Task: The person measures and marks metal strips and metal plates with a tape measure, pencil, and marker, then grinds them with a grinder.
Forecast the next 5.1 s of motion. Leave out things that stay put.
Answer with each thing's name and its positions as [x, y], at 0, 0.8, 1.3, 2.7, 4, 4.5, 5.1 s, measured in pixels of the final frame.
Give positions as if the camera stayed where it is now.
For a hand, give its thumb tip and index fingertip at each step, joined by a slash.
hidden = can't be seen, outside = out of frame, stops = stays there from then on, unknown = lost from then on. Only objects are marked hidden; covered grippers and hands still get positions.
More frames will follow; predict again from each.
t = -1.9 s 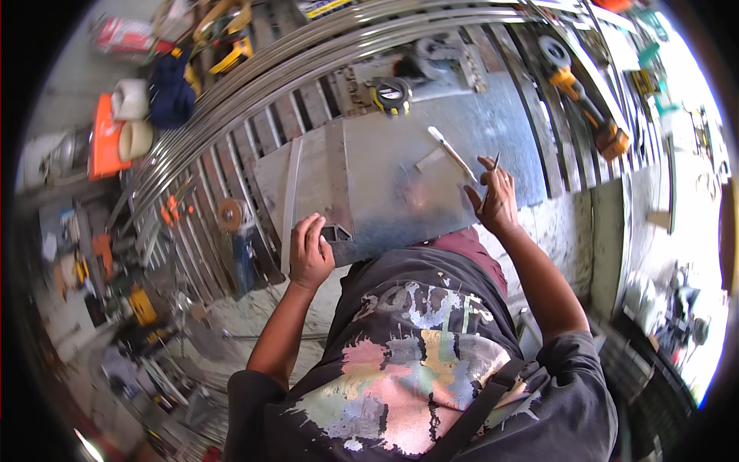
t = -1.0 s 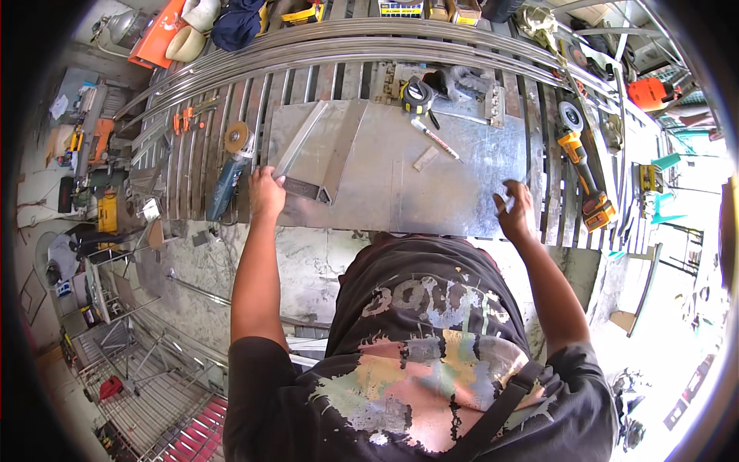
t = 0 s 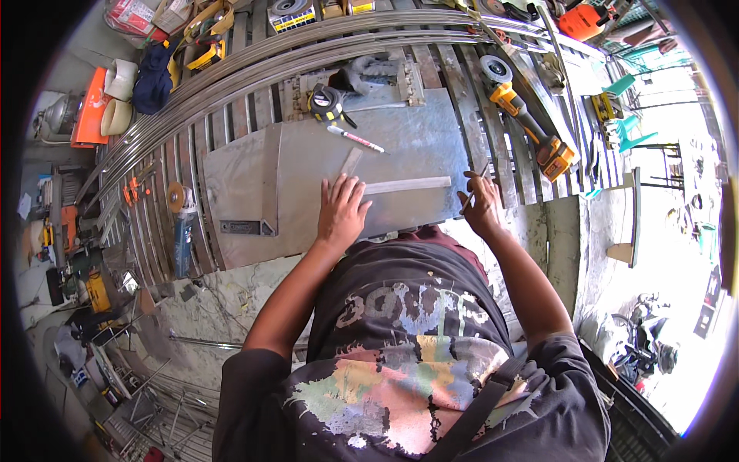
long flat metal strip: [393, 186] [398, 161] [396, 164] [402, 163] [412, 168] [412, 182] [568, 162]
pointed metal scriber nail: [475, 188] [466, 169] [465, 165] [472, 166] [463, 156] [486, 173] [602, 168]
left hand: [369, 204]/[362, 184] [364, 193]/[325, 185] [347, 192]/[320, 179] [348, 197]/[350, 189] [356, 206]/[344, 191] [361, 213]/[353, 203] [604, 219]/[621, 220]
right hand: [462, 196]/[467, 183] [453, 170]/[455, 166] [454, 169]/[457, 166] [465, 172]/[463, 168] [449, 165]/[453, 152] [465, 174]/[478, 170] [595, 141]/[596, 151]

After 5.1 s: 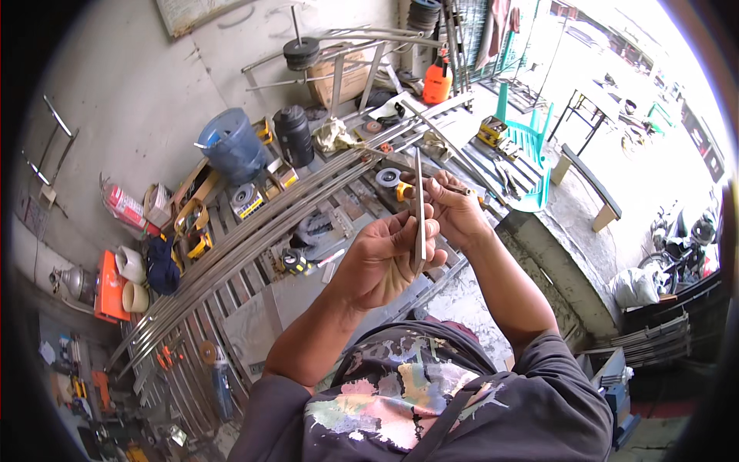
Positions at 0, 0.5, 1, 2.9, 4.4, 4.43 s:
long flat metal strip: [419, 208] [426, 203] [418, 204] [409, 333] [423, 367] [426, 361]
pointed metal scriber nail: [451, 189] [455, 182] [449, 180] [430, 322] [437, 357] [439, 342]
left hand: [406, 221]/[429, 211] [412, 204]/[439, 204] [405, 212]/[432, 200] [406, 349]/[392, 339] [419, 372]/[409, 379] [416, 362]/[408, 376]
right hand: [432, 181]/[440, 185] [431, 176]/[447, 177] [427, 175]/[441, 174] [431, 344]/[413, 321] [434, 385]/[430, 358] [447, 371]/[441, 344]

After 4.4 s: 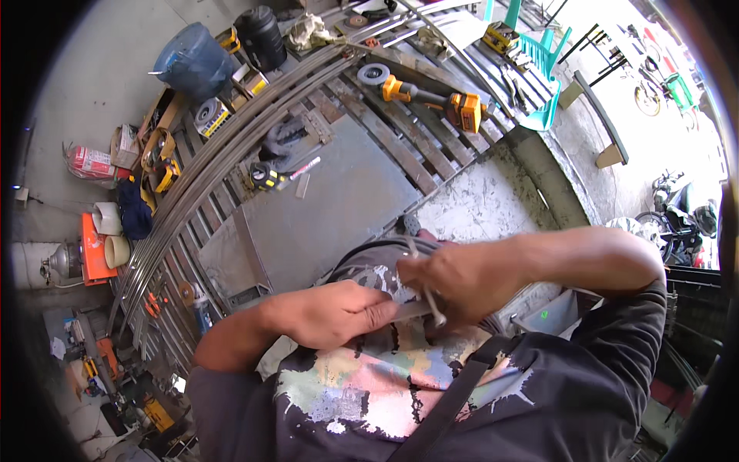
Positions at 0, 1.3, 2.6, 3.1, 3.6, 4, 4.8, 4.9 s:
long flat metal strip: [409, 310] [463, 134] [442, 157] [397, 185] [349, 200] [337, 210] stops
pointed metal scriber nail: [426, 286] [483, 68] [488, 80] [473, 131] [412, 156] stops
left hand: [396, 315]/[388, 324] [456, 139]/[508, 143] [422, 196]/[452, 206] [360, 226]/[353, 227] [325, 231]/[317, 219] [314, 239]/[284, 247] [329, 226]/[292, 239] [333, 223]/[292, 239]
right hand: [434, 324]/[428, 288] [458, 62]/[474, 65] [465, 74]/[479, 74] [444, 148]/[465, 133] [396, 172]/[399, 160] [391, 175]/[395, 163] [395, 171]/[403, 164] [394, 171]/[403, 166]

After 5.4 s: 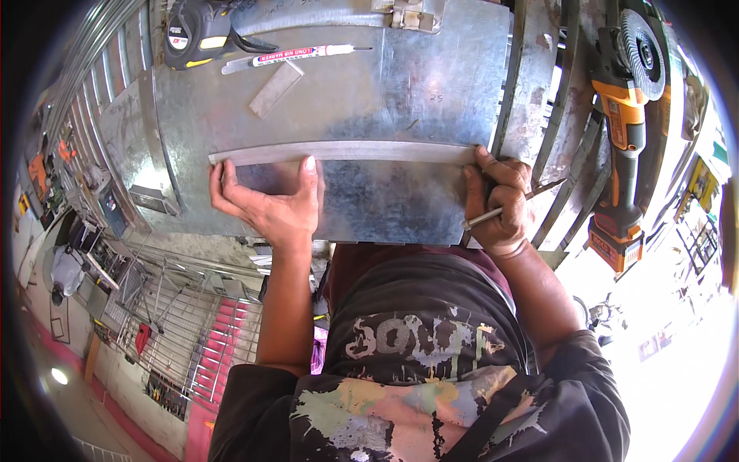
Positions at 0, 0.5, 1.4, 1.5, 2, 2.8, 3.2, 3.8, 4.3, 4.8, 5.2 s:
long flat metal strip: [343, 150] [344, 152] [343, 145] [343, 148] [357, 146] [372, 150] [369, 153] [333, 151] [344, 148] stops
pointed metal scriber nail: [515, 203] [516, 202] [526, 199] [531, 198] [547, 212] [555, 218] [557, 220] [525, 197] [511, 191] stops
right hand: [470, 167]/[494, 195] [470, 167]/[495, 195] [486, 162]/[508, 187] [491, 164]/[512, 184] [517, 172]/[532, 190] [531, 176]/[548, 191] [531, 174]/[546, 193] [482, 167]/[507, 182] [462, 164]/[489, 189] stops

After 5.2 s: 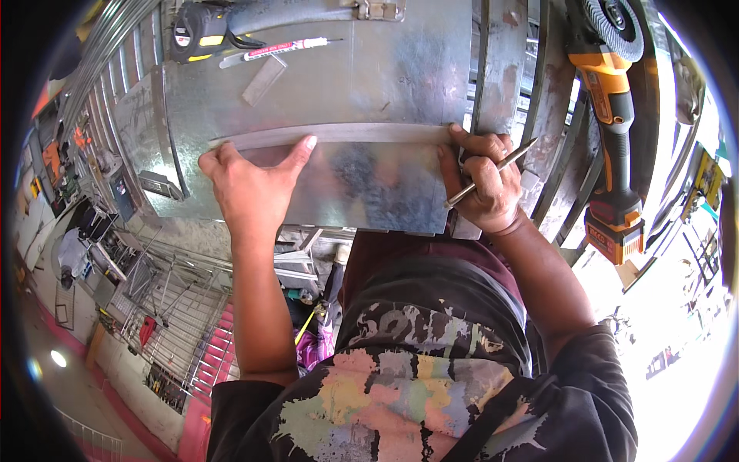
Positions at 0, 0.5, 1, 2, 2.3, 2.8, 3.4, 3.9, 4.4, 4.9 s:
long flat metal strip: [331, 133] [340, 135] [344, 135] [334, 136] [350, 135] [349, 132] [338, 134] [353, 136] stops
pointed metal scriber nail: [492, 173] [509, 186] [508, 187] [525, 188] [538, 197] [537, 189] [530, 185] [540, 189] stops
right hand: [445, 148]/[471, 170] [450, 154]/[480, 170] [450, 155]/[479, 172] [489, 154]/[507, 171] [508, 158]/[524, 177] [501, 155]/[516, 171] [492, 152]/[507, 172] [504, 159]/[519, 174] stops

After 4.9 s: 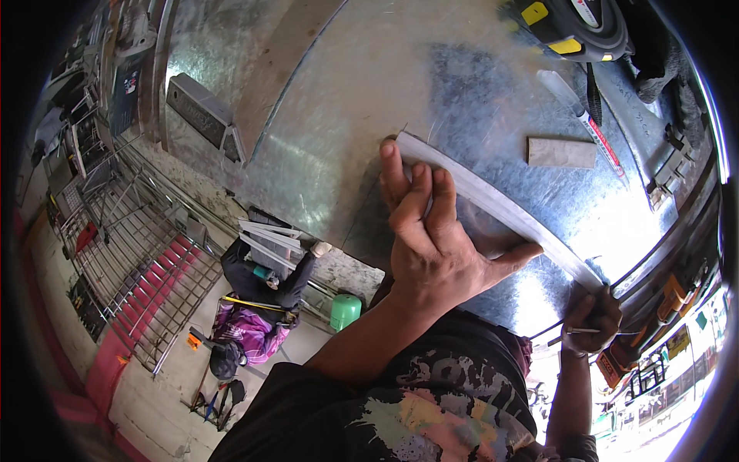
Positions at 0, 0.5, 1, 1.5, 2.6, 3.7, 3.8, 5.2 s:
pointed metal scriber nail: [602, 331] [603, 331] [602, 332] [603, 333] [603, 333] [602, 333] [602, 334] [608, 252]
left hand: [534, 236]/[440, 164] [532, 235]/[440, 163] [534, 237]/[442, 165] [533, 237]/[443, 167] [556, 250]/[470, 156] [525, 238]/[446, 169] [527, 239]/[448, 170] [505, 200]/[398, 125]
right hand: [590, 295]/[594, 316] [591, 293]/[595, 315] [592, 293]/[595, 315] [590, 294]/[597, 314] [594, 295]/[595, 318] [595, 295]/[597, 315] [595, 295]/[596, 315] [591, 249]/[599, 248]

